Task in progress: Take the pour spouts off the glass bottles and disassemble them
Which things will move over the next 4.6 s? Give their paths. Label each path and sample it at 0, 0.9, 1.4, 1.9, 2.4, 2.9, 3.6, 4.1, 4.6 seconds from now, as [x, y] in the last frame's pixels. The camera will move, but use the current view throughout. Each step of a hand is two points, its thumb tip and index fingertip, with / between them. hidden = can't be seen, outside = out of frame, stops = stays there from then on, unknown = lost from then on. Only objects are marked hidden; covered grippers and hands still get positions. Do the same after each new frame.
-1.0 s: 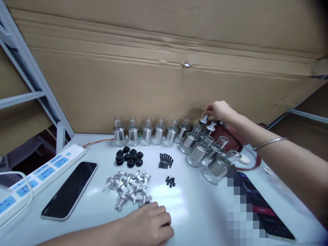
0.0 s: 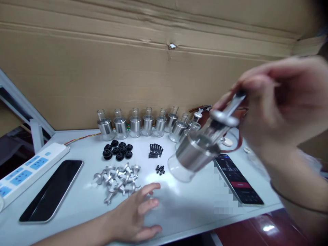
glass bottle with steel sleeve: [194, 154] [156, 211] [156, 210] [165, 210] [161, 205] [199, 80] [184, 114] [182, 116] hidden
silver pour spout: [224, 118] [167, 179] [168, 174] [181, 159] [193, 190] [235, 61] [185, 99] [182, 106] [161, 113]
black spout lever: [238, 96] [174, 161] [173, 155] [191, 152] [181, 199] [222, 53] [181, 98] hidden hidden
small black spout tip: hidden [171, 171] [172, 161] hidden hidden hidden hidden hidden hidden
black rubber stopper: [216, 127] [161, 188] [163, 185] [176, 167] hidden hidden hidden hidden hidden
left hand: [158, 229]/[159, 201] [160, 243]/[161, 181] unknown
right hand: [238, 89]/[230, 98] [168, 192]/[158, 164] [170, 179]/[161, 171] [185, 163]/[177, 159] [176, 185]/[177, 194] [216, 68]/[228, 58] [185, 103]/[185, 98] [184, 108]/[183, 104] [164, 116]/[160, 113]

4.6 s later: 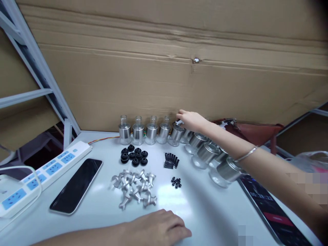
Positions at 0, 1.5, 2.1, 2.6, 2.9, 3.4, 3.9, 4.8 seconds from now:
silver pour spout: [179, 122] [163, 196] [164, 207] [167, 226] [170, 240] [169, 217] [169, 217] [167, 208]
black spout lever: hidden [170, 182] [173, 193] [172, 204] [181, 193] [184, 167] [183, 166] [179, 166]
small black spout tip: hidden hidden hidden hidden [170, 235] [167, 210] [166, 210] [165, 202]
black rubber stopper: hidden [160, 202] [159, 211] hidden hidden hidden hidden hidden
left hand: outside/[189, 235] [171, 200]/[169, 208] [174, 209]/[167, 224] [176, 245]/[160, 229] outside/[166, 235] [169, 231]/[172, 220] [168, 232]/[172, 219] [169, 218]/[170, 209]
right hand: [182, 125]/[178, 121] [170, 192]/[163, 191] [172, 208]/[168, 187] [169, 208]/[165, 207] [181, 193]/[176, 208] [183, 163]/[182, 167] [188, 167]/[181, 164] [185, 168]/[178, 170]

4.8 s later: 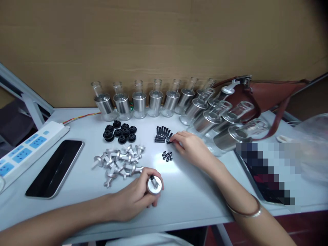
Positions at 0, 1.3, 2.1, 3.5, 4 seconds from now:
small black spout tip: [152, 178] [157, 175] hidden [168, 153] [168, 155]
left hand: [156, 194]/[158, 185] [162, 191]/[157, 193] [160, 194]/[159, 189] stops
right hand: [177, 142]/[170, 144] [155, 172]/[170, 183] [178, 141]/[176, 144] [167, 163]/[163, 154] [165, 164]/[162, 154]

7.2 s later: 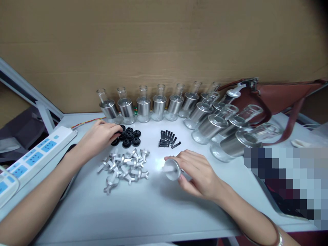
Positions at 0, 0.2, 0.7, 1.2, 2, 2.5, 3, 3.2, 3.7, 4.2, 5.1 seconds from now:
silver pour spout: [172, 169] [169, 165] [159, 168] [151, 170] [146, 173] [144, 175] stops
glass bottle with steel sleeve: [221, 107] [221, 107] [221, 107] [221, 107] [221, 107] [221, 107] [221, 107] [221, 107] [221, 107] [218, 106] [194, 109]
silver pour spout: [234, 93] [234, 93] [234, 93] [234, 93] [234, 93] [234, 93] [234, 93] [234, 93] [234, 93] [233, 91] [208, 84]
black spout lever: [248, 81] [248, 81] [248, 81] [248, 81] [248, 81] [248, 81] [248, 81] [248, 81] [244, 81] [241, 81] [214, 75]
left hand: [119, 133]/[119, 136] [119, 132]/[120, 135] [120, 135]/[121, 133] [121, 187]/[141, 152] [117, 188]/[133, 163] [114, 184]/[137, 156] [136, 198]/[145, 161] [134, 199]/[143, 163] unknown
right hand: [177, 170]/[166, 164] [174, 168]/[166, 160] [161, 175]/[160, 174] [160, 187]/[150, 175] [159, 187]/[147, 182] [160, 192]/[146, 186] [160, 194]/[147, 187] [162, 194]/[148, 185] [228, 91]/[236, 64] [226, 95]/[239, 90] [199, 94]/[209, 80]

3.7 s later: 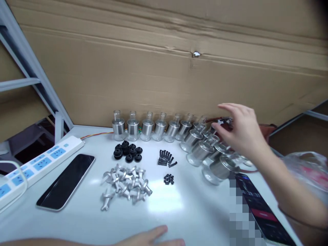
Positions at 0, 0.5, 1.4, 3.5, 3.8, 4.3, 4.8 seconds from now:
glass bottle with steel sleeve: [209, 134] [207, 134] [189, 134] [166, 238] [165, 234] [166, 232] [165, 226]
silver pour spout: [218, 124] [216, 124] [199, 118] [172, 207] [172, 197] [169, 190] [204, 193]
black spout lever: [223, 119] [222, 119] [202, 113] [173, 191] [174, 182] [166, 174] [213, 183]
right hand: [212, 125]/[215, 109] [213, 127]/[221, 125] [193, 124]/[200, 115] [176, 218]/[157, 196] [179, 204]/[163, 208] [176, 189]/[162, 195] [214, 207]/[199, 184]

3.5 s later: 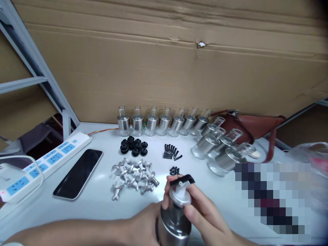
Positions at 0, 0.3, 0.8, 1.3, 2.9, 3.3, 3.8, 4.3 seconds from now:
glass bottle with steel sleeve: [175, 223] [174, 219] [175, 218] [173, 213] [196, 132] stops
silver pour spout: [180, 194] [181, 185] [177, 179] [213, 180] [209, 107] [164, 193] [166, 199] [166, 206]
black spout lever: [182, 180] [182, 171] [174, 165] [223, 171] [209, 102] [162, 185] [168, 185] [169, 193]
left hand: outside/[191, 219] outside/[186, 225] outside/[188, 231] outside/[181, 217] [177, 229]/[175, 203] [171, 213]/[172, 194] [175, 206]/[168, 213] [179, 217]/[173, 207]
right hand: [186, 203]/[166, 184] [188, 191]/[172, 195] [185, 177]/[170, 183] [224, 191]/[207, 171] [205, 108]/[207, 110] [161, 193]/[161, 190] [169, 194]/[163, 183] [168, 203]/[164, 187]

